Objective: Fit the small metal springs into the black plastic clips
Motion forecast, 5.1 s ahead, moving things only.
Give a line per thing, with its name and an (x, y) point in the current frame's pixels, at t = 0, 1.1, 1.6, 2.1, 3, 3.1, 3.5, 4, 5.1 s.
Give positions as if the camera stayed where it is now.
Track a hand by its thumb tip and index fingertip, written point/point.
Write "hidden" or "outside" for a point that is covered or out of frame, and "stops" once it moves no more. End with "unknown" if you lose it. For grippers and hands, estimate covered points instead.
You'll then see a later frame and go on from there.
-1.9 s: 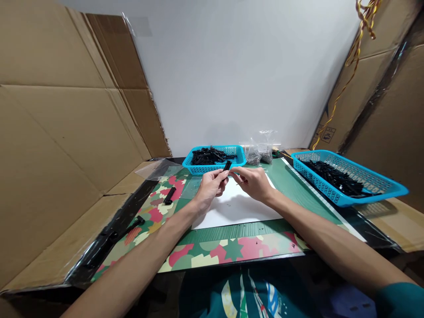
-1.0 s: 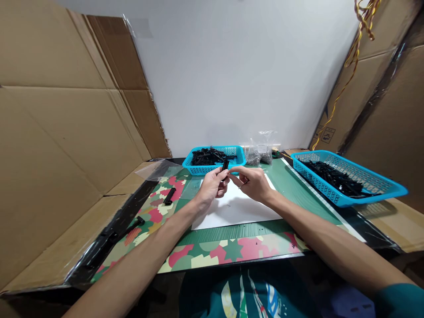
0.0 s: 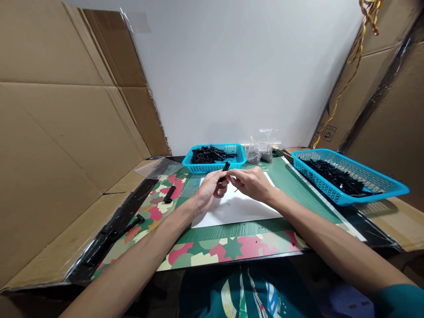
black plastic clip: (226, 168) (221, 166) (226, 163) (228, 164) (224, 173) (226, 174) (227, 177) (229, 179) (217, 171)
left hand: (230, 171)/(223, 180) (224, 163)/(228, 166) (225, 166)/(232, 168) (228, 168)/(230, 176) (224, 165)/(226, 175) (224, 167)/(227, 173) (231, 179)/(230, 176) (229, 181)/(230, 180) (223, 173)/(221, 171)
right hand: (232, 176)/(228, 178) (227, 176)/(225, 178) (231, 172)/(227, 173) (227, 174)/(225, 176) (232, 175)/(229, 178) (234, 175)/(231, 178) (234, 178)/(234, 180) (236, 177)/(235, 179) (239, 186)/(238, 187)

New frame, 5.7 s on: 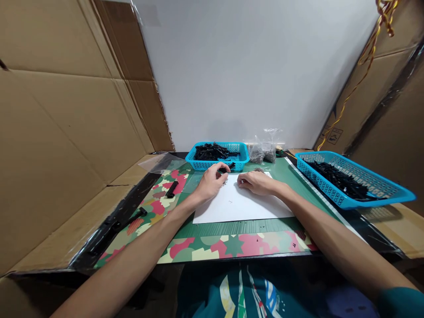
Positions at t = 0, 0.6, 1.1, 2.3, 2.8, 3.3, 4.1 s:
black plastic clip: (226, 169) (230, 170) (230, 174) (229, 170) (226, 155) (227, 160) (230, 166)
left hand: (227, 174)/(229, 173) (229, 176)/(232, 177) (237, 177)/(236, 177) (238, 174)/(233, 177) (231, 163)/(220, 157) (234, 174)/(226, 162) (234, 178)/(230, 169)
right hand: (241, 184)/(241, 187) (240, 187)/(239, 188) (235, 173)/(239, 176) (234, 172)/(236, 174) (235, 165)/(236, 168) (235, 170)/(233, 173) (234, 173)/(231, 176)

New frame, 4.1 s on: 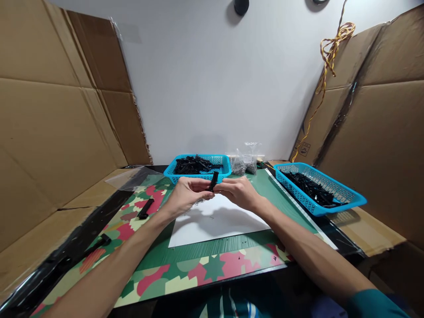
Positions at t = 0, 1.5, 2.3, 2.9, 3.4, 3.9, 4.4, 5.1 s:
black plastic clip: (213, 182) (211, 176) (211, 175) (216, 180) (215, 180) (214, 185) (218, 199) (219, 202)
left hand: (216, 195)/(213, 185) (217, 191)/(210, 180) (216, 192)/(210, 181) (214, 184)/(218, 185) (209, 178)/(216, 188) (216, 188)/(215, 185) (215, 201)/(215, 200) (217, 205)/(217, 206)
right hand: (217, 190)/(214, 192) (213, 186)/(215, 189) (212, 189)/(214, 188) (214, 186)/(219, 187) (216, 181)/(218, 178) (218, 186)/(219, 189) (219, 187)/(217, 193) (212, 187)/(219, 193)

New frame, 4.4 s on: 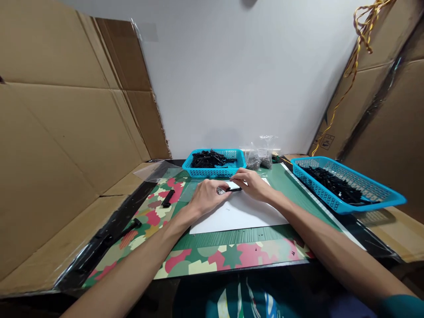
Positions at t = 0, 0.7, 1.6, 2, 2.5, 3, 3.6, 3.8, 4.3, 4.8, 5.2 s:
left hand: (230, 192)/(229, 191) (231, 196)/(232, 197) (232, 196)/(233, 197) (233, 197)/(234, 199) (232, 196)/(234, 198) (231, 194)/(230, 196) (231, 194)/(230, 191) stops
right hand: (234, 179)/(231, 185) (227, 178)/(233, 185) (233, 186)/(232, 189) (233, 186)/(231, 191) (231, 186)/(230, 189) (231, 186)/(230, 188) (241, 182)/(238, 184) (244, 188)/(243, 192) stops

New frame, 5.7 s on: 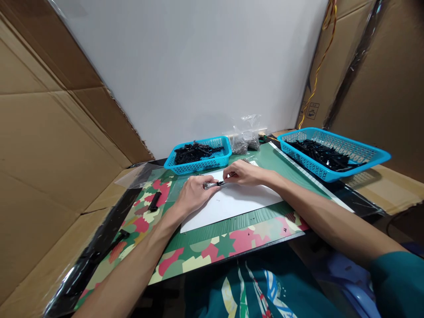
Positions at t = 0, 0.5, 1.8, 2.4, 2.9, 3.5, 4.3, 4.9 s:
black plastic clip: (221, 183) (221, 183) (222, 184) (227, 182) (227, 181) (225, 183) (227, 180) (215, 171)
left hand: (218, 186)/(217, 185) (219, 186)/(219, 185) (219, 187)/(220, 185) (220, 185)/(220, 182) (223, 186)/(225, 185) (224, 186)/(225, 188) (222, 183)/(224, 181) (212, 175)/(211, 172)
right hand: (227, 180)/(227, 184) (228, 179)/(228, 184) (226, 180)/(225, 187) (231, 177)/(229, 181) (213, 165)/(222, 166) (211, 169)/(222, 171) (219, 161)/(223, 164) (232, 157)/(233, 162)

